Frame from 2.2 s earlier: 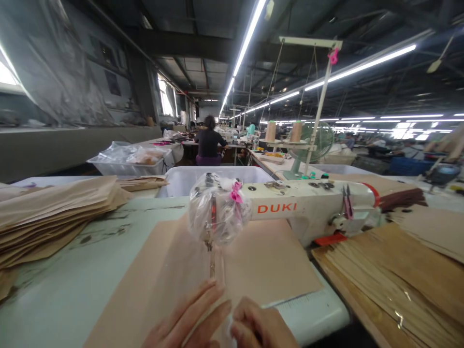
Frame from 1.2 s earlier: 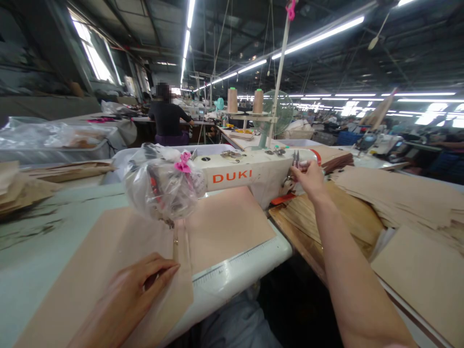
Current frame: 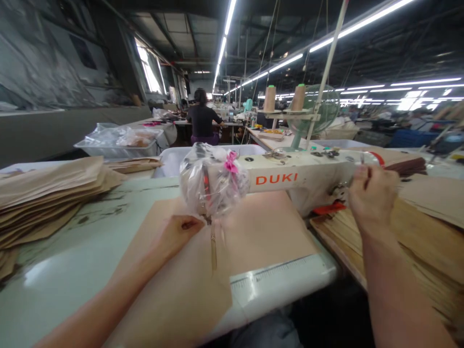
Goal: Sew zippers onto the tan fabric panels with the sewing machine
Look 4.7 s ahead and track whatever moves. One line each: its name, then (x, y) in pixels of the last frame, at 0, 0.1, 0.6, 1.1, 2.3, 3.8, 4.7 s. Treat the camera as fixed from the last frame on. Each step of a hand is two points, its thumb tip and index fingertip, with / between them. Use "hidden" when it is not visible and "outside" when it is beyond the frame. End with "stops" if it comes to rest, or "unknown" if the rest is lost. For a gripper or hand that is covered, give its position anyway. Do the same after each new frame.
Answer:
left hand: (203, 224)/(202, 227) (204, 223)/(202, 226) (208, 245)/(208, 253) (204, 299)/(221, 274) (202, 223)/(203, 224) (197, 227)/(200, 226) (197, 226)/(199, 226)
right hand: (361, 170)/(355, 171) (355, 165)/(355, 161) (334, 186)/(338, 176) (219, 280)/(225, 295) (225, 213)/(222, 212) (223, 213)/(222, 217) (223, 214)/(222, 217)

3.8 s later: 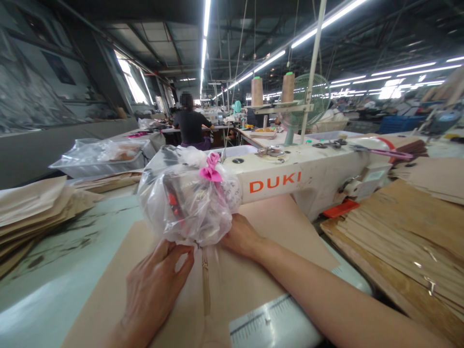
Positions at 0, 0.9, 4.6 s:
left hand: (184, 251)/(188, 249) (183, 251)/(187, 250) (194, 244)/(196, 247)
right hand: (216, 229)/(216, 233) (216, 230)/(215, 233) (237, 247)/(240, 250)

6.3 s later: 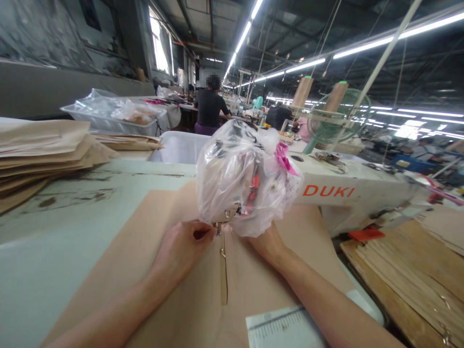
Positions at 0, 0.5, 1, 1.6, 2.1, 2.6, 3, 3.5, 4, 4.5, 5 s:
right hand: (238, 225)/(235, 218) (224, 229)/(226, 213) (224, 229)/(219, 213) (226, 230)/(220, 219) (226, 226)/(225, 217) (231, 222)/(228, 214) (231, 222)/(228, 214) (228, 228)/(228, 212) (231, 224)/(228, 214) (232, 222)/(228, 219) (229, 226)/(227, 215)

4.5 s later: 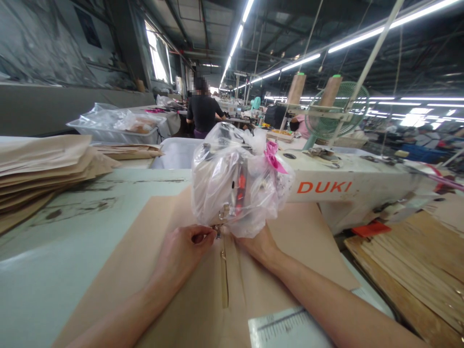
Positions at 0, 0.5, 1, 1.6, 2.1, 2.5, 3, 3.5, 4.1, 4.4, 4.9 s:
right hand: (231, 224)/(227, 221) (228, 228)/(226, 218) (224, 233)/(221, 218) (224, 233)/(218, 221) (223, 230)/(223, 219) (224, 234)/(224, 223) (225, 233)/(222, 225) (223, 233)/(217, 220) (226, 232)/(222, 225) (224, 233)/(219, 216) (224, 234)/(219, 227)

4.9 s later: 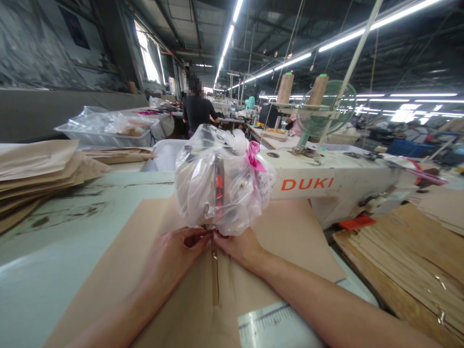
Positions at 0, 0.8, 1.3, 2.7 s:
pink-handled thread snips: (423, 175) (423, 175) (423, 175) (414, 168)
tan fabric panel with zipper: (216, 272) (216, 272) (216, 271) (220, 244)
left hand: (207, 235)/(207, 234) (206, 235)/(208, 235) (208, 238)/(216, 236) (217, 253)/(223, 260)
right hand: (216, 234)/(210, 227) (216, 234)/(213, 225) (210, 237)/(217, 240) (410, 158)/(419, 177)

